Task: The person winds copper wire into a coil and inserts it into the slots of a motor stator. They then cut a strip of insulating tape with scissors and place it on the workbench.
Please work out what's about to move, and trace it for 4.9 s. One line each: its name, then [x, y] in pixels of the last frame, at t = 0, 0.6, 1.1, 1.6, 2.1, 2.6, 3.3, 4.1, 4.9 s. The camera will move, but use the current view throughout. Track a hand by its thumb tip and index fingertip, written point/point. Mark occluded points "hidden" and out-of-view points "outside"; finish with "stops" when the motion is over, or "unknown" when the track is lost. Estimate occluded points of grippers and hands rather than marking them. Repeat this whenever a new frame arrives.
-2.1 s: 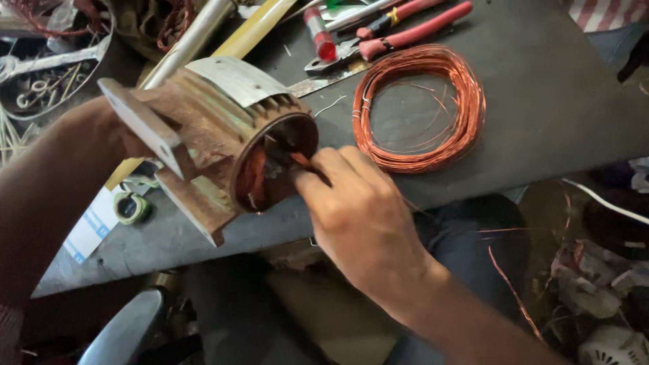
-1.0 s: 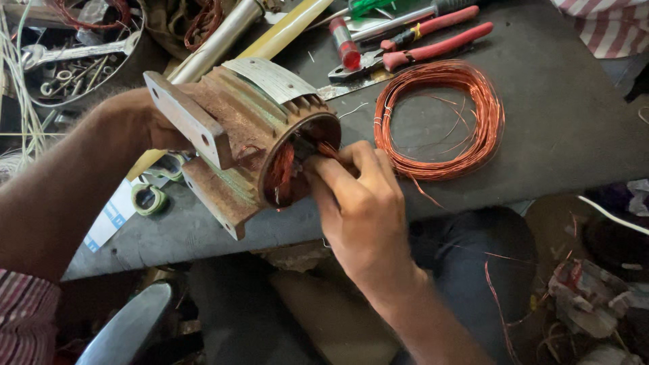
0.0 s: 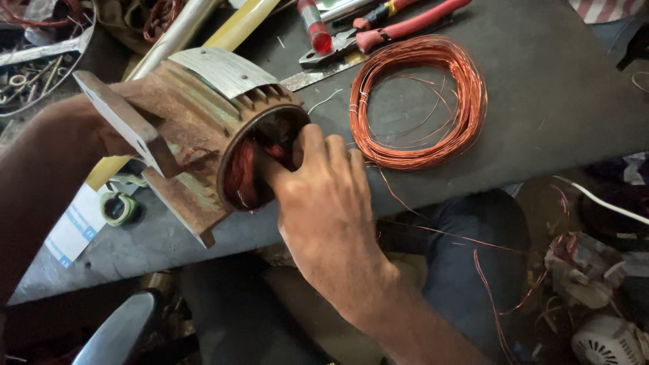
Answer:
rusty motor stator housing: [201, 135] [196, 133] [198, 134] [191, 133] [187, 136] [196, 128] [228, 132] [269, 125] [224, 128]
small copper wire winding: [278, 153] [275, 151] [275, 151] [273, 151] [269, 152] [273, 148] [295, 161] hidden hidden
left hand: [181, 117]/[192, 107] [174, 111]/[186, 94] [173, 107]/[187, 86] [164, 102]/[180, 78] [168, 95]/[185, 63] [176, 102]/[188, 85] [199, 113]/[217, 89] [230, 109]/[247, 71] [204, 101]/[218, 95]
right hand: [292, 191]/[265, 163] [287, 190]/[261, 160] [284, 186]/[265, 162] [284, 185]/[259, 160] [284, 187]/[271, 168] [280, 179]/[278, 175] [303, 203]/[292, 178] [303, 169]/[289, 148] [289, 173]/[276, 156]

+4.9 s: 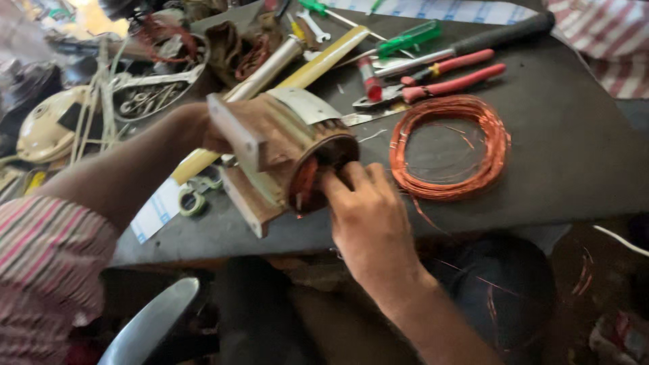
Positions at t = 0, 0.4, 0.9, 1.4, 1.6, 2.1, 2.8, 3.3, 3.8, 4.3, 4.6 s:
rusty motor stator housing: [281, 155] [273, 157] [320, 161] [334, 157] [331, 158] [333, 159] [312, 161] [263, 152] [251, 153] [261, 162] [298, 158]
small copper wire winding: hidden hidden hidden hidden hidden hidden hidden [327, 180] [322, 183] [327, 183] [354, 173]
left hand: [269, 132]/[280, 128] [257, 151]/[270, 139] [273, 152]/[284, 140] [290, 148]/[299, 141] [288, 149]/[296, 142] [285, 153]/[292, 148] [269, 156]/[279, 149] [252, 145]/[260, 144] [244, 150]/[252, 149] [259, 147]/[267, 147] [287, 138]/[297, 139]
right hand: [336, 197]/[328, 181] [332, 203]/[323, 186] [346, 210]/[354, 203] [361, 210]/[363, 181] [361, 206]/[362, 189] [353, 205]/[361, 195] [351, 231]/[350, 196] [331, 214]/[326, 188] [319, 218]/[324, 206] [327, 224]/[325, 195] [354, 219]/[339, 181]

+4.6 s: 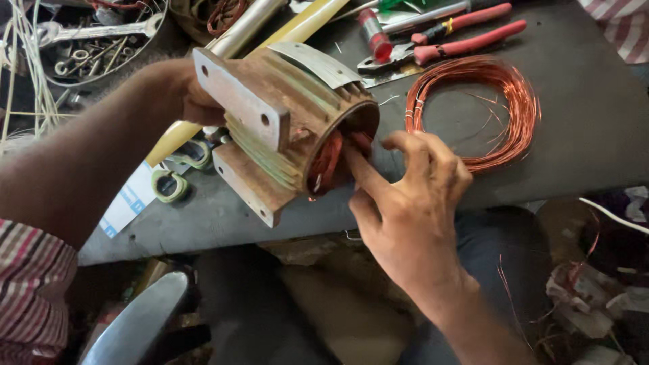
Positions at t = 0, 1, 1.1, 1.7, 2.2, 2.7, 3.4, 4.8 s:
rusty motor stator housing: [286, 127] [327, 125] stops
green-handled scissors: [174, 170] [174, 170] [174, 170] [204, 214] [231, 308] [199, 274] [172, 262] [167, 256]
white and blue insulation sheet: [128, 201] [128, 201] [128, 201] [135, 176] [138, 177] [138, 175] [138, 177] [145, 173]
left hand: [270, 104]/[280, 105] [64, 204]/[72, 203] [84, 215]/[107, 214] [109, 205]/[109, 203] [106, 205]/[101, 190] [106, 204]/[114, 198] stops
right hand: [360, 193]/[345, 152] [186, 224]/[172, 204] [173, 186]/[179, 174] [214, 258]/[245, 243] [251, 354]/[258, 345] [189, 329]/[220, 323] [155, 309]/[194, 309] [152, 293]/[189, 301]

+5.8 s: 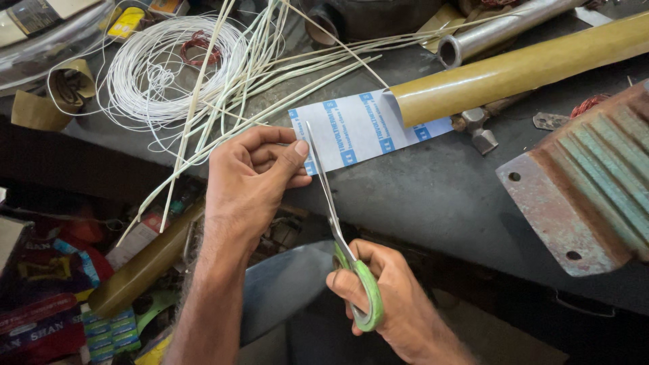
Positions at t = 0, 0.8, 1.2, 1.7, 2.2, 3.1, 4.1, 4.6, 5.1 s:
green-handled scissors: [337, 229] [327, 211] [330, 210] [323, 193] [330, 195] [461, 340] [499, 220] [425, 192] [435, 237]
narrow white and blue insulation strip: hidden hidden hidden hidden [300, 140] [421, 305] hidden hidden hidden
left hand: [303, 145]/[301, 137] [304, 145]/[301, 137] [304, 146]/[301, 138] [303, 146]/[301, 141] [301, 146]/[299, 137] [427, 304]/[422, 301] unknown
right hand: [330, 275]/[342, 285] [310, 247]/[328, 266] [312, 249]/[330, 264] [307, 221]/[321, 247] [315, 244]/[334, 263] outside/[451, 357] outside outside outside

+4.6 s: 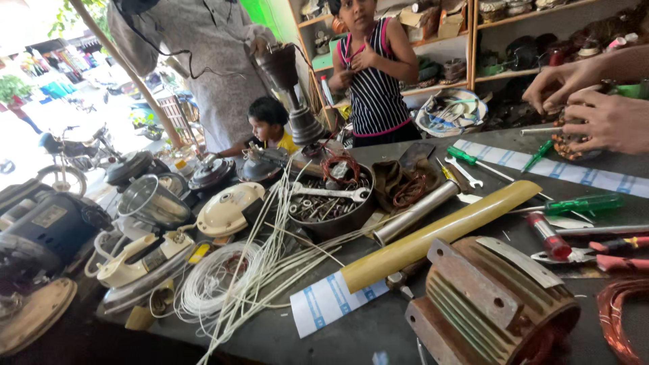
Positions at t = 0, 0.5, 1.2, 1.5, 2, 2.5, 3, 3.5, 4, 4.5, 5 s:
green-handled scissors: [422, 353] outside outside outside outside outside outside outside outside outside outside
right hand: [565, 135]/[550, 130] [511, 145]/[516, 142] outside outside outside outside outside outside outside outside outside

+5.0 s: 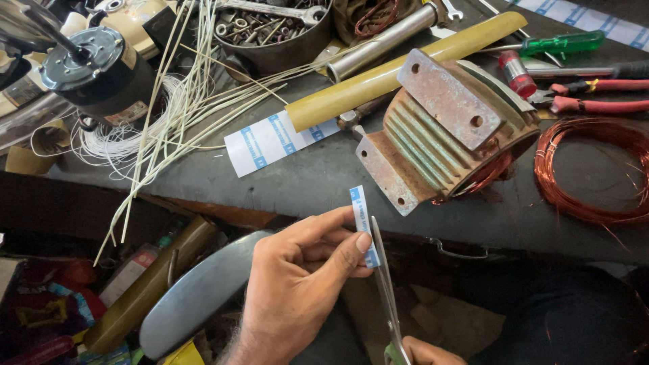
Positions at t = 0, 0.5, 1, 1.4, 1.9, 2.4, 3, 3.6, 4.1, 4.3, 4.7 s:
green-handled scissors: [392, 324] [393, 324] [393, 322] [393, 321] [393, 320] [390, 317] [388, 312] [373, 279] [288, 148] stops
narrow white and blue insulation strip: [365, 227] [366, 226] [367, 226] [370, 226] [370, 226] [363, 226] [352, 237] [330, 226] [271, 225] [391, 284] [450, 342]
left hand: [364, 242]/[366, 210] [366, 244]/[366, 211] [367, 243]/[369, 212] [370, 243]/[371, 212] [371, 242]/[372, 211] [365, 241]/[367, 215] [349, 254]/[347, 215] [329, 244]/[325, 212] [264, 235]/[269, 231] [388, 289]/[378, 259] outside/[474, 338]
right hand: [394, 356]/[396, 360] [393, 354]/[394, 364] [389, 348]/[396, 360] [390, 350]/[396, 362] [392, 353]/[400, 363] [392, 357]/outside [388, 349]/[384, 354] [364, 335]/[383, 329] [317, 241]/[308, 212] [415, 306]/[419, 284] outside/[480, 332]

